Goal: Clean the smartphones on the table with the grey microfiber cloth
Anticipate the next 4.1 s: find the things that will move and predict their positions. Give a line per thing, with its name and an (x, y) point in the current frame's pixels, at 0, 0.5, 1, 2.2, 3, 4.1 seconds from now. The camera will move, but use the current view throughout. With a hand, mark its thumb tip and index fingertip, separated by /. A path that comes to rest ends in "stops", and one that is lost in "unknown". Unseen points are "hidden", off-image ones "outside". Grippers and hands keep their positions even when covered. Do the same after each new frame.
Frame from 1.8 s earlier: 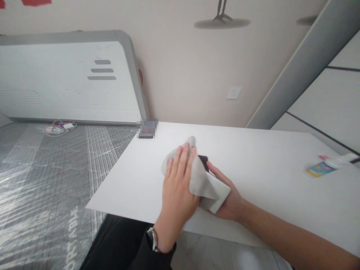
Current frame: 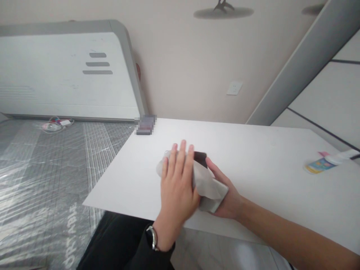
grey microfiber cloth: (198, 180) (208, 186) (202, 181) (191, 167) (201, 176) (190, 170)
white smartphone: (197, 184) (169, 162) hidden (207, 191) hidden hidden
left hand: (191, 175)/(190, 146) (203, 183)/(204, 150) (205, 179)/(183, 153) (186, 170)/(192, 163) (210, 181)/(202, 153) (222, 189)/(217, 159)
right hand: (200, 159)/(177, 167) (200, 159)/(174, 167) (205, 158)/(177, 168) (205, 154)/(185, 170) (212, 155)/(187, 166) unknown

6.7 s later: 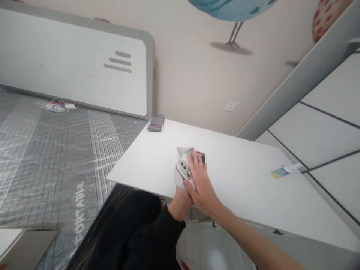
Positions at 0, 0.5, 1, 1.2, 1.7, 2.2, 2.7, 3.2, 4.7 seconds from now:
grey microfiber cloth: (181, 167) (182, 160) (205, 168) (214, 172) (161, 161) (151, 159) (152, 160) (155, 158) (176, 160)
white smartphone: (187, 165) (190, 166) (209, 149) (217, 149) (194, 156) (180, 156) (182, 161) (184, 152) (184, 152)
lilac smartphone: (201, 158) (201, 158) (201, 158) (201, 158) (201, 158) (201, 158) (201, 158) (201, 158) (214, 171)
left hand: (180, 173)/(192, 155) (192, 166)/(193, 153) (217, 179)/(209, 157) (213, 179)/(213, 162) (148, 155)/(160, 144) (136, 156)/(149, 148) (137, 157)/(151, 146) (140, 154)/(152, 145) (166, 143)/(167, 145)
right hand: (183, 178)/(187, 154) (188, 170)/(192, 151) (210, 153)/(195, 157) (219, 142)/(202, 143) (192, 147)/(188, 147) (178, 150)/(185, 136) (179, 156)/(186, 147) (189, 150)/(193, 144) (201, 155)/(200, 154)

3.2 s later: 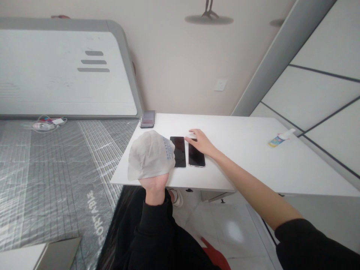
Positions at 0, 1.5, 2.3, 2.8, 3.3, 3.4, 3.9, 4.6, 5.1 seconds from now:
grey microfiber cloth: (151, 155) (174, 152) (176, 164) stops
lilac smartphone: (196, 153) (230, 147) (231, 133) (206, 137) (197, 142) (197, 142) (197, 145) (193, 148) (190, 142)
clear phone case: hidden (204, 157) (206, 153) (184, 150) (180, 153) (180, 153) (180, 156) (180, 157) (178, 148)
left hand: (136, 154)/(146, 143) (160, 138)/(161, 140) (206, 164)/(204, 162) (176, 144)/(170, 146) (170, 144)/(167, 141) (170, 144)/(167, 141) (173, 143)/(171, 141) (170, 143)/(169, 140) (167, 140)/(164, 142)
right hand: (185, 140)/(189, 133) (198, 141)/(196, 141) (206, 133)/(199, 128) (202, 145)/(196, 141) (199, 151)/(190, 147) (198, 152)/(190, 149) (197, 158)/(187, 152) (196, 161)/(185, 153) (196, 158)/(187, 149)

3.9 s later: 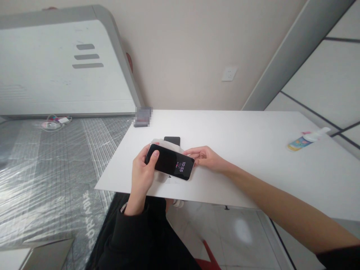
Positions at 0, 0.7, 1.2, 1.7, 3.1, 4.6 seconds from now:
lilac smartphone: (170, 162) (168, 163) (166, 154) (169, 153) (171, 153) (186, 159)
clear phone case: (170, 162) (168, 163) (166, 154) (169, 153) (171, 153) (189, 161)
left hand: (160, 148)/(160, 144) (156, 148)/(158, 143) (152, 145)/(152, 146) (158, 147)/(152, 149) (157, 146)/(157, 145) (190, 170)/(182, 145)
right hand: (190, 165)/(180, 156) (188, 169)/(176, 158) (187, 167)/(177, 155) (187, 161)/(179, 150) (187, 157)/(180, 149) (188, 162)/(186, 163)

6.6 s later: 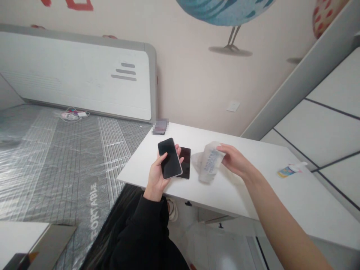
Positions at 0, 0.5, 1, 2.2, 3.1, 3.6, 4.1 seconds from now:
grey microfiber cloth: (208, 161) (199, 167) (190, 165) (195, 161) (198, 154) (198, 157) (198, 162)
lilac smartphone: (169, 157) (198, 179) (197, 186) (199, 187) (203, 184) (210, 176) (218, 165)
left hand: (168, 153)/(169, 143) (186, 159)/(200, 155) (181, 157)/(198, 153) (183, 158)/(196, 152) (187, 160)/(199, 153) unknown
right hand: (213, 148)/(209, 152) (197, 169)/(195, 171) (185, 168)/(186, 148) (183, 162)/(188, 149) (190, 160)/(192, 145) unknown

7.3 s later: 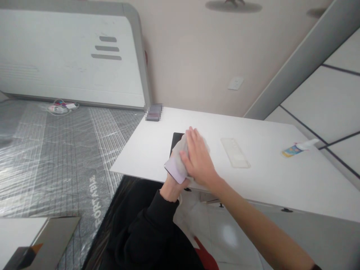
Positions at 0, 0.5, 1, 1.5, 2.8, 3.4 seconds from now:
grey microfiber cloth: (184, 154) (175, 161) (173, 162) (200, 145) (194, 147) (180, 154)
right hand: (175, 157)/(179, 135) (165, 164)/(170, 139) (166, 166)/(175, 137) (194, 133)/(179, 129) (200, 135)/(196, 136) (196, 156)/(185, 148)

